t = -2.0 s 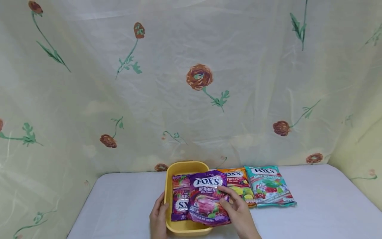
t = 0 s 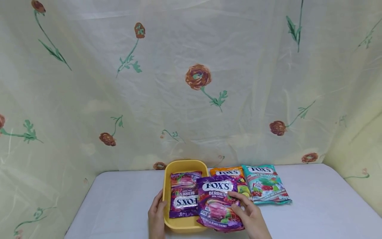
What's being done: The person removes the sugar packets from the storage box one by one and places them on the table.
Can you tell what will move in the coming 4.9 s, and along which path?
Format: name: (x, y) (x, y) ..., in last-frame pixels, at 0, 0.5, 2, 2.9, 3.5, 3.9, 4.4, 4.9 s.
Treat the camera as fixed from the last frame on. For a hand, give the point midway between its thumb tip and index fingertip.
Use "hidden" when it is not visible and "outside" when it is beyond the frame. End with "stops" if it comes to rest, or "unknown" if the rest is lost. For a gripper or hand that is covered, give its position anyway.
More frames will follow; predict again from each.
purple Fox's Berries candy bag: (219, 202) (225, 204) (237, 210) (240, 218) (241, 221) stops
right hand: (234, 191) (239, 193) (252, 198) (254, 205) (254, 212) (251, 214) (260, 209) (222, 200)

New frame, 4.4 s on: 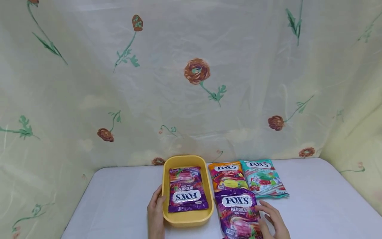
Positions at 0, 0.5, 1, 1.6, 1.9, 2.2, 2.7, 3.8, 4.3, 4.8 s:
right hand: (258, 203) (221, 194) (194, 185) (189, 175) (191, 175) (192, 173) (193, 173) (199, 171) (202, 171) (206, 171)

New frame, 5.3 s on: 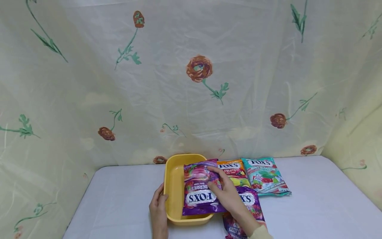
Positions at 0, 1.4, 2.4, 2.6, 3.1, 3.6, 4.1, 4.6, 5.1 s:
purple Fox's Berries candy bag: (203, 187) (219, 191) (227, 192) (228, 193) (236, 191) (244, 192) (258, 197) (269, 202) (272, 208)
right hand: (214, 170) (229, 173) (237, 174) (238, 174) (247, 172) (256, 173) (269, 176) (279, 183) (278, 188)

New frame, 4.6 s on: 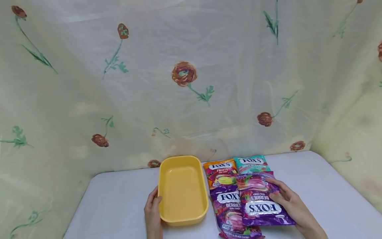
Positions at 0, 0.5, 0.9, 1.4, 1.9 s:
purple Fox's Berries candy bag: (261, 199) (264, 204) stops
right hand: (270, 179) (269, 185) (268, 187) (276, 186) (278, 186)

